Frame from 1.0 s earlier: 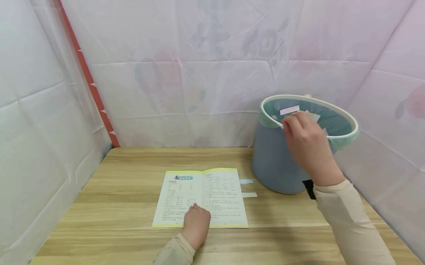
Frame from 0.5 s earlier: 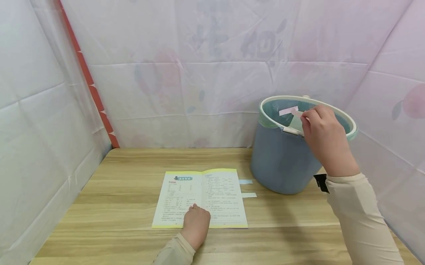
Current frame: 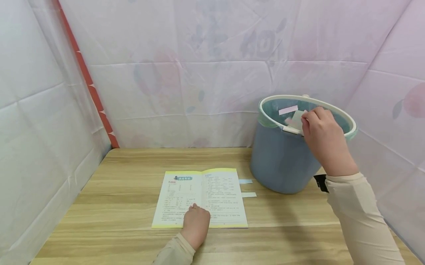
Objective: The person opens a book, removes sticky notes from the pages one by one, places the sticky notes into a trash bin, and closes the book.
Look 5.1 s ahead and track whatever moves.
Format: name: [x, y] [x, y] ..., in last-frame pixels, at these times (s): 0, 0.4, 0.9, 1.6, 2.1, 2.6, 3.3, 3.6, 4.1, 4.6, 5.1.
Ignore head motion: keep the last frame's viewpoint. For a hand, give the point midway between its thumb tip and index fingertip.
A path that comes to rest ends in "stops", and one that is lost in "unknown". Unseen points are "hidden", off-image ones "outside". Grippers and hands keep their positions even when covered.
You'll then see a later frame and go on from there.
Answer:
left hand: [205, 221] [206, 220] [205, 220] [205, 221] [208, 221] [212, 227] [210, 224] [231, 237] [225, 215] [214, 216] [210, 217]
right hand: [314, 120] [302, 127] [253, 175] [250, 191] [250, 186] [249, 187] [245, 187] [237, 180] [236, 190] [237, 209] [236, 210]

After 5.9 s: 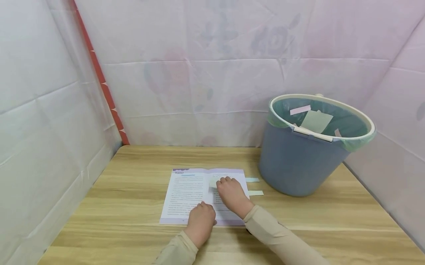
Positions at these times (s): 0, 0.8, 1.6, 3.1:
pale green square sticky note: [216, 182] [226, 177] [251, 151] [332, 132]
right hand: [229, 191] [241, 184] [269, 157] [312, 141]

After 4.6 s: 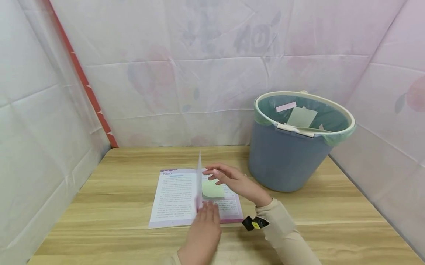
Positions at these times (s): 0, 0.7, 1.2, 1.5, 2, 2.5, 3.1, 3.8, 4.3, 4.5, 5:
yellow-green square sticky note: [213, 188] [212, 186] [210, 184] [210, 180] [215, 176] [224, 157] [296, 102] [299, 114] [288, 121] stops
left hand: [225, 222] [207, 221] [211, 220] stops
right hand: [216, 173] [218, 207] [218, 195] [221, 191] [227, 184] [236, 170] [299, 130] [304, 132] [302, 133] [281, 142] [259, 186]

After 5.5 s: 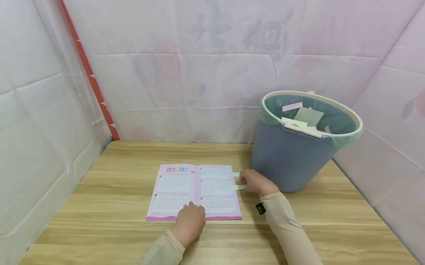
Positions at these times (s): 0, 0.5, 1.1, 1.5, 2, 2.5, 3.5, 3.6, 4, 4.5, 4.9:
narrow pale green sticky tab: [238, 187] [238, 187] [238, 186] [239, 187] [237, 186] [235, 183] [230, 153] [237, 142] [315, 106] [307, 128] hidden
right hand: [254, 188] [252, 188] [256, 186] [254, 185] [249, 188] [247, 183] [248, 161] [253, 154] [316, 128] [319, 130] [290, 136]

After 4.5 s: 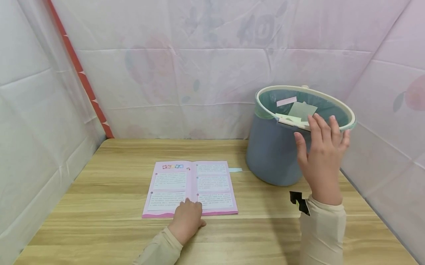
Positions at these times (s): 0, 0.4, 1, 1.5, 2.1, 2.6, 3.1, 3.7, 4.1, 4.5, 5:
pink square sticky note: hidden hidden hidden hidden [209, 179] [209, 179] [209, 179] [209, 176] [207, 173] [213, 167] [220, 156]
left hand: [205, 220] [207, 213] [206, 211] [214, 218] [218, 208] [206, 208] [202, 212] stops
right hand: [313, 125] [285, 132] [242, 172] [232, 171] [221, 180] [231, 198] [227, 201] [215, 193] [219, 183] [226, 175] [231, 168]

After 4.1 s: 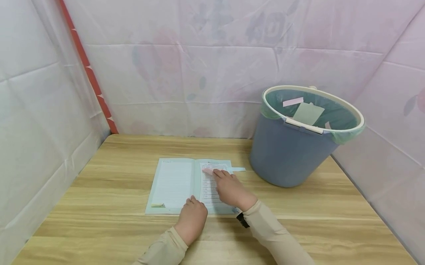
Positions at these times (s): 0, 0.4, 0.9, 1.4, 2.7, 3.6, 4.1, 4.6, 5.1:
pink square sticky note: [210, 172] [216, 166] [223, 155] [228, 131] hidden hidden hidden hidden hidden
right hand: [221, 182] [228, 174] [234, 167] [243, 147] [317, 127] [255, 173] [252, 175] [251, 174] [251, 172]

